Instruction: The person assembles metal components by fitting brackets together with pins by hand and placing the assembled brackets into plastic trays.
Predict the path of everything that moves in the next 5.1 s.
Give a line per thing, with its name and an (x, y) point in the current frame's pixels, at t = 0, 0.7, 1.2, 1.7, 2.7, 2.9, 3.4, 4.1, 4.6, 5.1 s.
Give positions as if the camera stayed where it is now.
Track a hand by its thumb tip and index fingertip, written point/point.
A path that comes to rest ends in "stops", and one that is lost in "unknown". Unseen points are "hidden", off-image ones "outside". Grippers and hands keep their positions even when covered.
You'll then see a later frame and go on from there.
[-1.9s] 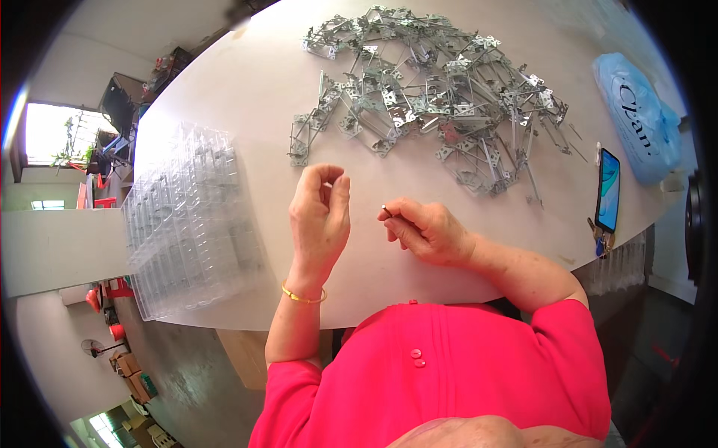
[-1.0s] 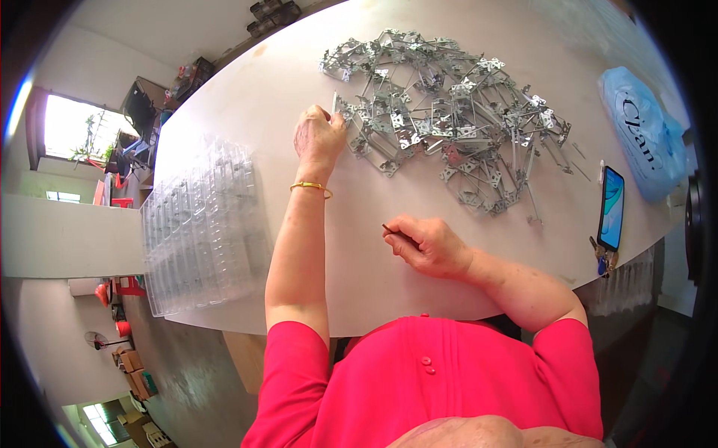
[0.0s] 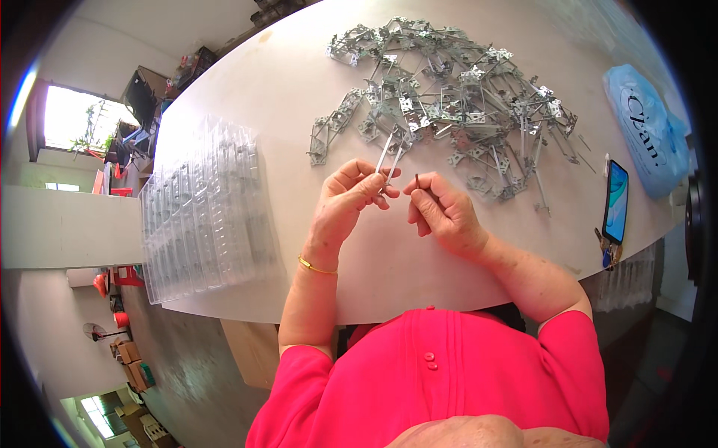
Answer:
metal bracket frame: (389, 160) (407, 173) (411, 185) (411, 185) (411, 186) (410, 187) (409, 188) (409, 189) (406, 189) (395, 180)
short metal pin: (417, 183) (434, 166) (433, 168) (432, 169) (430, 171) (430, 169) (431, 169) (431, 170) (430, 172) (434, 161)
left hand: (376, 172)/(383, 177) (406, 200)/(393, 173) (398, 190)/(401, 178) (401, 194)/(401, 180) (404, 196)/(402, 181) (404, 195)/(402, 180) (404, 196)/(402, 182) (404, 194)/(403, 183) (394, 184)/(403, 190) (385, 186)/(391, 192)
right hand: (416, 196)/(411, 196) (430, 172)/(425, 176) (431, 172)/(426, 179) unknown

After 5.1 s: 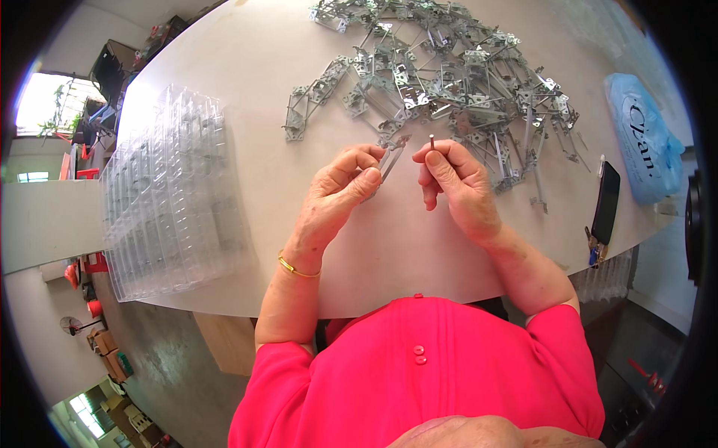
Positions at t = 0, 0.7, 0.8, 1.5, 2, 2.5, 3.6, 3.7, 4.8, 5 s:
metal bracket frame: (388, 164) (392, 174) (392, 171) (397, 187) (404, 200) (389, 186) (393, 188) (394, 189) (380, 179) (378, 177)
short metal pin: (432, 144) (418, 160) (417, 161) (424, 179) (433, 189) (442, 171) (428, 179) (428, 179) (428, 150) (413, 159)
left hand: (374, 169)/(380, 175) (381, 173)/(385, 171) (381, 175)/(386, 168) (392, 194)/(394, 174) (399, 210)/(406, 188) (378, 180)/(396, 169) (383, 199)/(395, 170) (385, 199)/(396, 170) (363, 171)/(390, 163) (361, 169)/(384, 160)
right hand: (433, 157)/(420, 160) (423, 170)/(419, 143) (422, 172)/(415, 147) (426, 162)/(418, 174) (431, 164)/(429, 176) (447, 136)/(441, 150) (431, 155)/(415, 169) (431, 155)/(415, 171) (435, 157)/(428, 154) (427, 167)/(420, 170)

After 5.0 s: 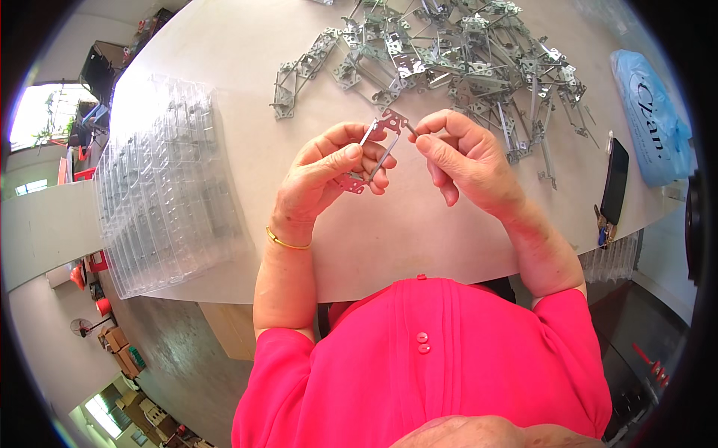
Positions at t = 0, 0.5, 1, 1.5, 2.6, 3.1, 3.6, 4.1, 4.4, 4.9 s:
metal bracket frame: (374, 151) (387, 163) (397, 169) (401, 178) (374, 153) (374, 149) (371, 148) (370, 150) (373, 149) (376, 146)
short metal pin: (412, 131) (407, 137) (409, 147) (422, 171) (424, 182) (421, 170) (427, 177) (433, 183) (430, 193) (439, 189)
left hand: (355, 144)/(380, 133) (382, 170)/(391, 140) (392, 183)/(396, 153) (394, 194)/(397, 165) (361, 143)/(370, 146) (360, 140)/(369, 143) (364, 140)/(373, 143) (365, 139)/(372, 144) (366, 137)/(374, 142) (368, 132)/(379, 139)
right hand: (426, 140)/(419, 143) (423, 148)/(421, 153) (426, 166)/(408, 152) (417, 151)/(416, 164) (437, 181)/(443, 176) (433, 174)/(434, 167) (441, 176)/(433, 171) (446, 195)/(457, 187) (443, 194)/(450, 188) (451, 194)/(455, 183)

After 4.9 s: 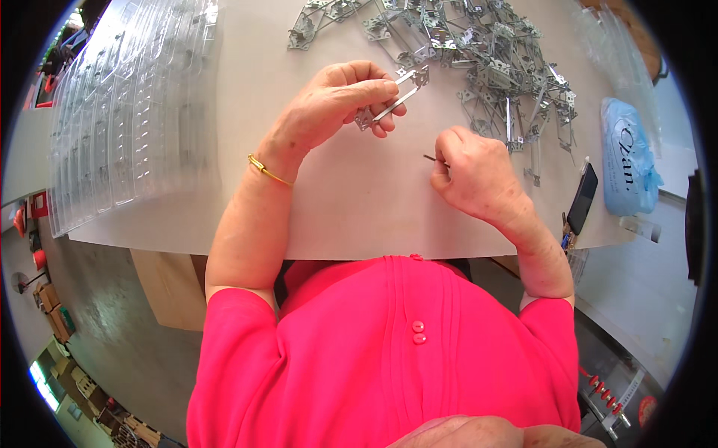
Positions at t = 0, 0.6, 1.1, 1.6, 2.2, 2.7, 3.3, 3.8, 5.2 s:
metal bracket frame: (394, 97) (391, 96) (389, 95) (389, 96) (390, 97) (389, 96) (388, 94) (392, 95) (409, 83)
short metal pin: (433, 159) hidden hidden hidden hidden (444, 105) (435, 120) (446, 105) (456, 83)
left hand: (393, 80)/(396, 92) (392, 78)/(396, 89) (389, 76)/(395, 88) (391, 77)/(396, 89) (391, 78)/(397, 92) (390, 78)/(396, 90) (388, 74)/(394, 90) (394, 78)/(399, 89) (383, 71)/(412, 62)
right hand: (445, 166)/(452, 156) (473, 108)/(479, 107) (473, 99)/(471, 97) (477, 112)/(466, 89) (454, 111)/(461, 91) (445, 117)/(456, 110) (452, 131)/(458, 125) (458, 117)/(465, 112) (455, 88)/(453, 89)

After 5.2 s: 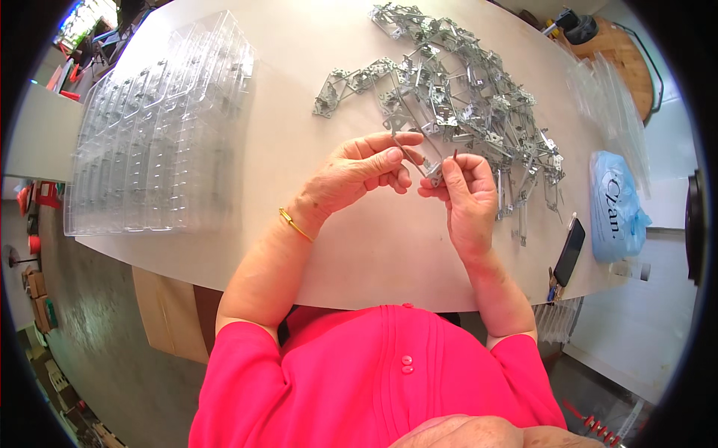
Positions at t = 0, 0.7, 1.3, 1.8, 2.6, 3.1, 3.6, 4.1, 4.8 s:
metal bracket frame: (415, 157) (393, 160) (398, 171) (406, 170) (422, 188) (410, 178) (399, 168) (402, 170) (411, 171)
short metal pin: (454, 157) (446, 162) (436, 163) (433, 167) (443, 187) (468, 171) (433, 166) (431, 165) (433, 175)
left hand: (395, 147)/(419, 138) (385, 139)/(415, 153) (393, 147)/(413, 174) (405, 159)/(413, 180) (420, 190)/(416, 192) (410, 163)/(416, 188) (395, 147)/(408, 172) (400, 151)/(408, 174) (406, 163)/(405, 181)
right hand: (454, 162)/(452, 162) (452, 172)/(441, 169) (447, 171)/(434, 174) (442, 173)/(433, 176) (450, 167)/(440, 179) (487, 145)/(475, 149) (444, 170)/(430, 175) (444, 171)/(430, 178) (442, 172)/(428, 167)

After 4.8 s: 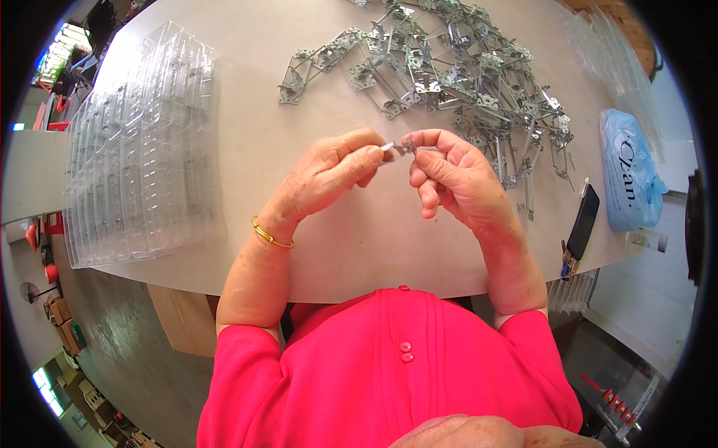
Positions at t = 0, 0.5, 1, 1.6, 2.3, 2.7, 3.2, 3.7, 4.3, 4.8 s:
metal bracket frame: (388, 153) (397, 171) (399, 193) (389, 169) (392, 147) (395, 145) (387, 137) (383, 162) (378, 162) (381, 148)
short metal pin: (416, 153) (424, 181) (428, 182) (433, 151) (408, 138) (410, 138) (421, 132) (443, 121) (450, 112) (455, 118)
left hand: (380, 145)/(385, 163) (392, 162)/(392, 178) (395, 184)/(394, 201) (388, 150)/(398, 180) (385, 142)/(395, 156) (391, 144)/(397, 154) (385, 146)/(382, 139) (382, 151)/(378, 130) (361, 164)/(351, 153) (367, 149)/(356, 146)
right hand: (425, 149)/(411, 144) (430, 144)/(419, 159) (432, 146)/(428, 166) (455, 149)/(457, 142) (426, 153)/(433, 143) (423, 155)/(430, 143) (439, 147)/(423, 124) (456, 135)/(433, 115) (463, 131)/(448, 123) (463, 125)/(449, 125)

